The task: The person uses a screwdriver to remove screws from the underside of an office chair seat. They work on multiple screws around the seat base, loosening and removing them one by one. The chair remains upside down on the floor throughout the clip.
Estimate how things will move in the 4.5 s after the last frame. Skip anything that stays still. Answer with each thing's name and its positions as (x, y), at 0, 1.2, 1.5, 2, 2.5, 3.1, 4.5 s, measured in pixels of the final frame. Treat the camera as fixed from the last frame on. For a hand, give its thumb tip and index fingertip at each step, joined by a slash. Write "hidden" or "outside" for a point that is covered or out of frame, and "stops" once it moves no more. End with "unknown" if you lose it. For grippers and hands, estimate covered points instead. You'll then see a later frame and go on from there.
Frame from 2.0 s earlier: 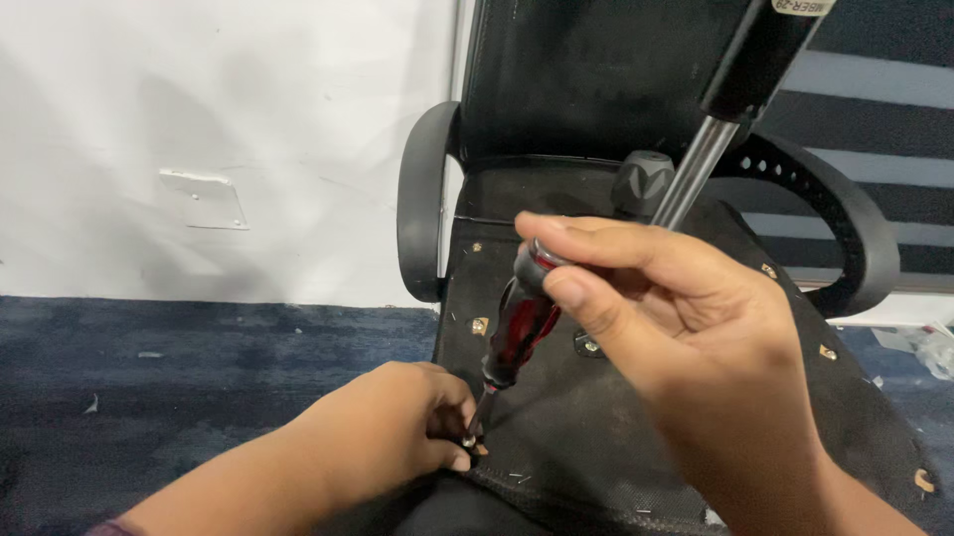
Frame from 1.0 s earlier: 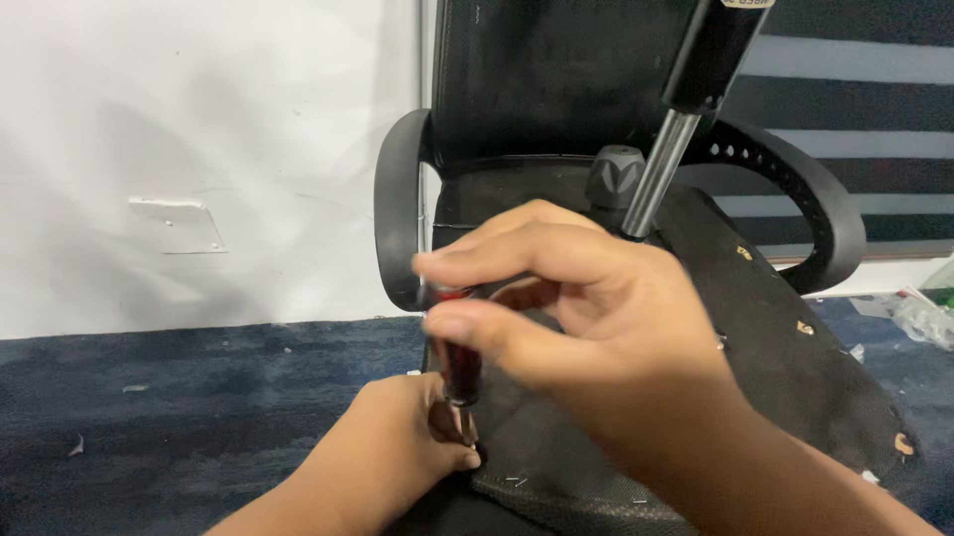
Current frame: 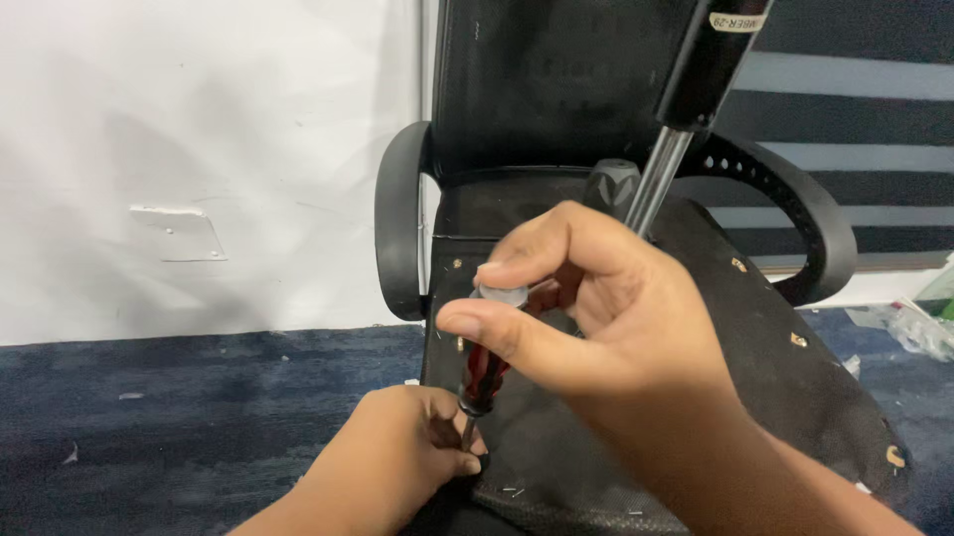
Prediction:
red and black screwdriver: (483, 372) (468, 391) (456, 388) (442, 386) (446, 386) (451, 398) (480, 371)
left hand: (479, 466)/(466, 463) (470, 463)/(473, 457) (464, 465)/(467, 459) (468, 467)/(456, 459) (473, 467)/(457, 456) (483, 459)/(476, 420) (475, 421)/(481, 411)
right hand: (466, 315)/(489, 292) (450, 353)/(482, 304) (492, 320)/(464, 300) (473, 345)/(454, 322) (473, 342)/(463, 322) (442, 362)/(454, 333) (515, 313)/(474, 276)

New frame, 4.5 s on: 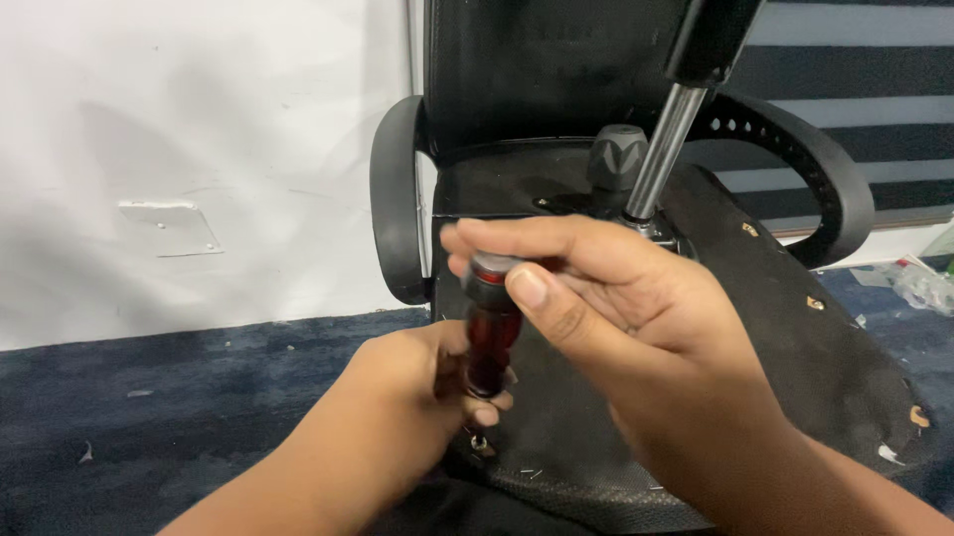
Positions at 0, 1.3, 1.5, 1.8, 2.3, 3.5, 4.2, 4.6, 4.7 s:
red and black screwdriver: (487, 351) (507, 342) (507, 332) (510, 354) (516, 351) (543, 366) (480, 375) (482, 362) (478, 371)
left hand: (484, 403)/(490, 393) (548, 388)/(484, 354) (519, 386)/(492, 357) (564, 376)/(526, 301) (548, 383)/(515, 326) (486, 459)/(474, 438) (475, 459)/(468, 436) (472, 464)/(470, 449) (470, 464)/(471, 449)
right hand: (525, 287)/(476, 248) (510, 291)/(505, 231) (540, 278)/(515, 221) (498, 313)/(505, 263) (506, 298)/(508, 260) (597, 280)/(590, 290) (519, 340)/(507, 282) (540, 310)/(517, 273) (523, 317)/(515, 275)

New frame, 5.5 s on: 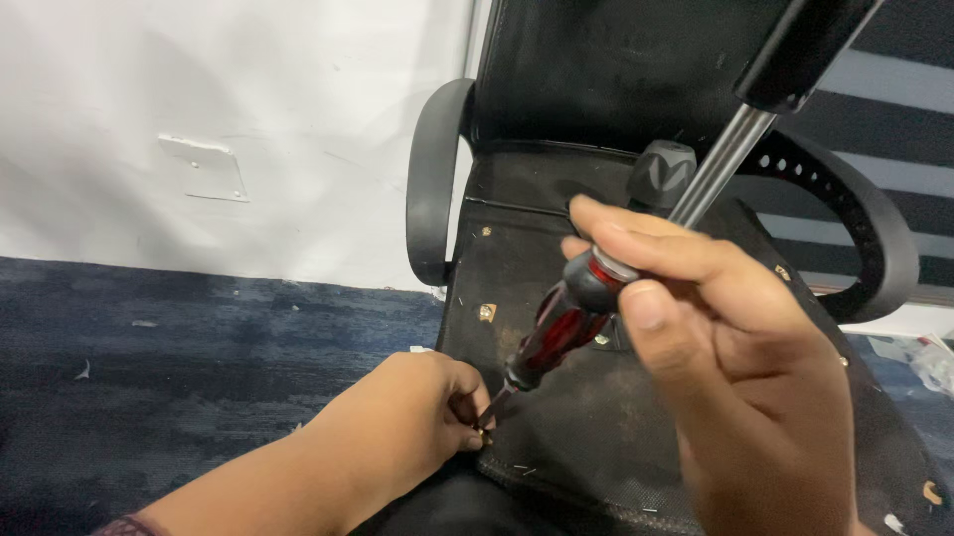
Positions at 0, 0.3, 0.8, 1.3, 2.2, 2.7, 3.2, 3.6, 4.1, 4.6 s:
red and black screwdriver: (555, 337) (552, 357) (546, 352) (565, 338) (571, 359) (592, 389) (545, 327) (516, 326) (499, 340) (526, 332)
small metal screw: (480, 429) (478, 429) (478, 427) hidden hidden hidden hidden hidden (499, 443) hidden
left hand: (484, 444)/(486, 431) (485, 443)/(484, 430) (478, 440)/(481, 412) (494, 443)/(487, 431) (490, 447)/(486, 430) (500, 452)/(485, 432) (493, 444)/(503, 433) (504, 447)/(494, 431) (496, 446)/(493, 441) (503, 442)/(490, 420)
right hand: (628, 306)/(611, 261) (599, 307)/(606, 269) (612, 324)/(619, 300) (665, 293)/(657, 285) (655, 351)/(648, 300) (642, 358)/(697, 335) (612, 296)/(597, 248) (532, 268)/(520, 221) (503, 284)/(477, 235) (567, 255)/(528, 229)

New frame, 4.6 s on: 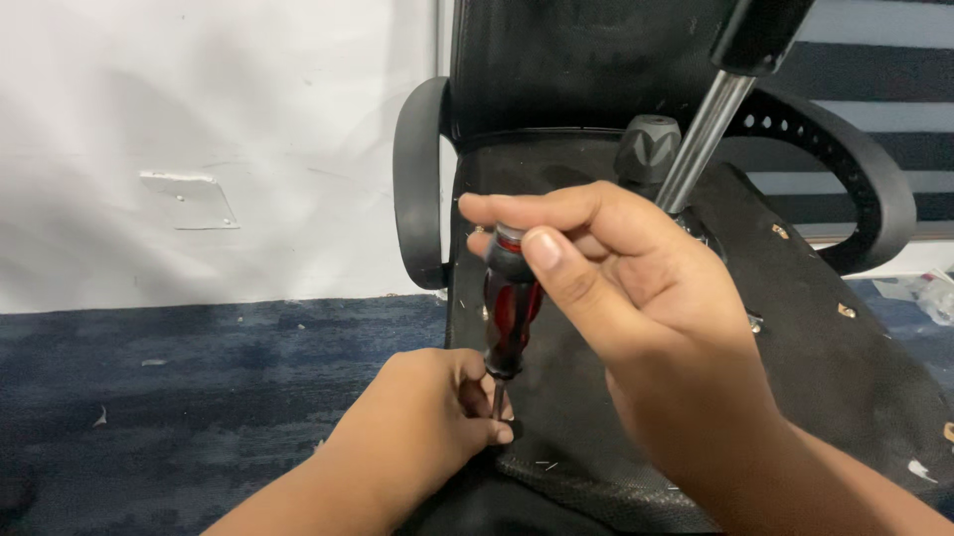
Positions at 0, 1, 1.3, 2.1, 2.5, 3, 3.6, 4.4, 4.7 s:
red and black screwdriver: (507, 325) (534, 326) (525, 317) (532, 319) (526, 309) (521, 315) (532, 329) (542, 313) (560, 326)
left hand: (507, 436)/(492, 417) (518, 441)/(496, 403) (498, 419)/(483, 414) (520, 387)/(543, 345) (521, 387)/(510, 346) (546, 371)/(518, 317) (550, 380)/(545, 339) (572, 344)/(540, 297) (544, 413)/(520, 382)
right hand: (537, 245)/(497, 224) (536, 263)/(563, 227) (561, 246)/(544, 215) (546, 266)/(555, 226) (580, 248)/(558, 206) (562, 261)/(546, 220) (552, 286)/(553, 242) (593, 267)/(575, 237) (582, 266)/(584, 244)

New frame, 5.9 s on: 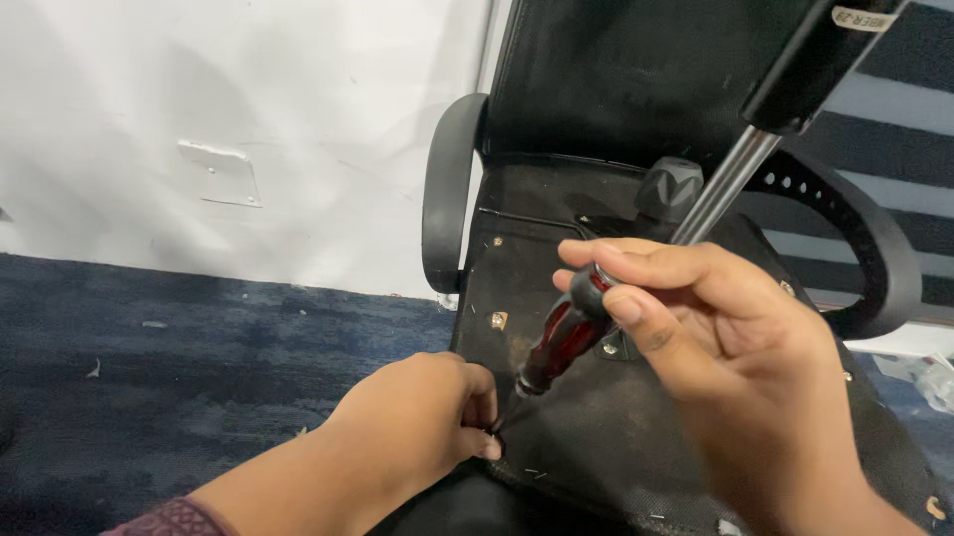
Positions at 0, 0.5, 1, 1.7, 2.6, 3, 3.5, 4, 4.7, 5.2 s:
red and black screwdriver: (558, 342) (550, 335) (564, 342) (531, 334) (537, 328) (547, 344) (556, 345) (542, 336) (538, 357) (553, 343)
left hand: (495, 456)/(481, 427) (494, 443)/(485, 430) (484, 440)/(487, 431) (498, 442)/(483, 434) (500, 434)/(489, 434) (500, 436)/(488, 424) (494, 441)/(487, 431) stops
right hand: (623, 298)/(606, 268) (615, 291)/(593, 255) (606, 285)/(619, 278) (580, 299)/(561, 256) (579, 290)/(564, 248) (559, 295)/(589, 261) (584, 303)/(603, 271) (593, 293)/(593, 270) (543, 305)/(576, 284) (564, 298)/(586, 264)

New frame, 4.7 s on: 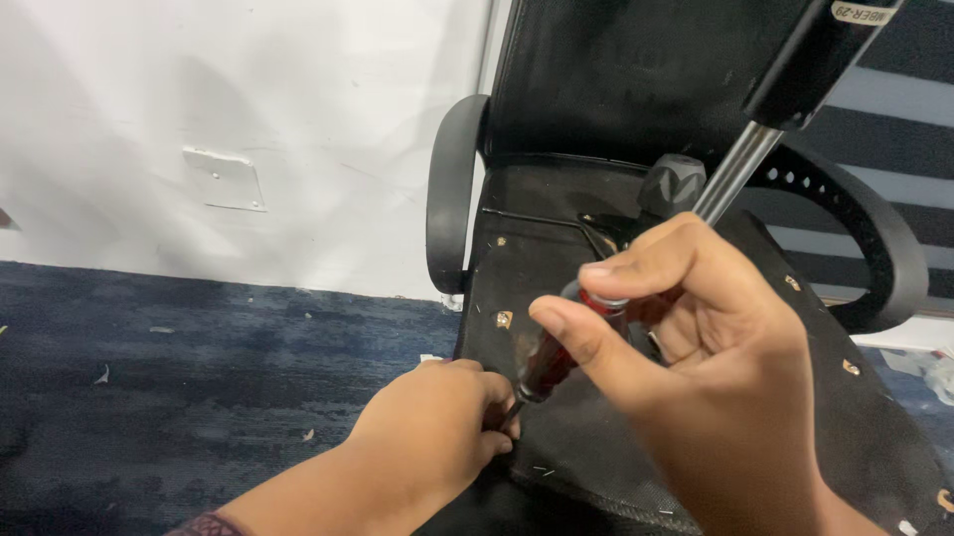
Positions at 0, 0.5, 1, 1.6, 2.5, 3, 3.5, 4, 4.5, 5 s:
red and black screwdriver: (552, 360) (566, 346) (563, 347) (592, 334) (571, 337) (584, 343) (571, 345) (584, 350) (592, 344) (587, 357)
left hand: (503, 447)/(506, 432) (498, 444)/(505, 431) (500, 445)/(501, 426) (504, 444)/(506, 428) (501, 442)/(503, 417) (497, 459)/(477, 418) (488, 462)/(483, 416) (495, 464)/(483, 420) (490, 463)/(486, 417) (499, 448)/(493, 436)
right hand: (556, 308)/(589, 287) (577, 301)/(599, 267) (599, 306)/(596, 265) (623, 274)/(642, 253) (603, 284)/(627, 262) (612, 290)/(636, 261) (604, 306)/(617, 264) (605, 302)/(648, 267) (638, 289)/(671, 281) (638, 319)/(656, 290)

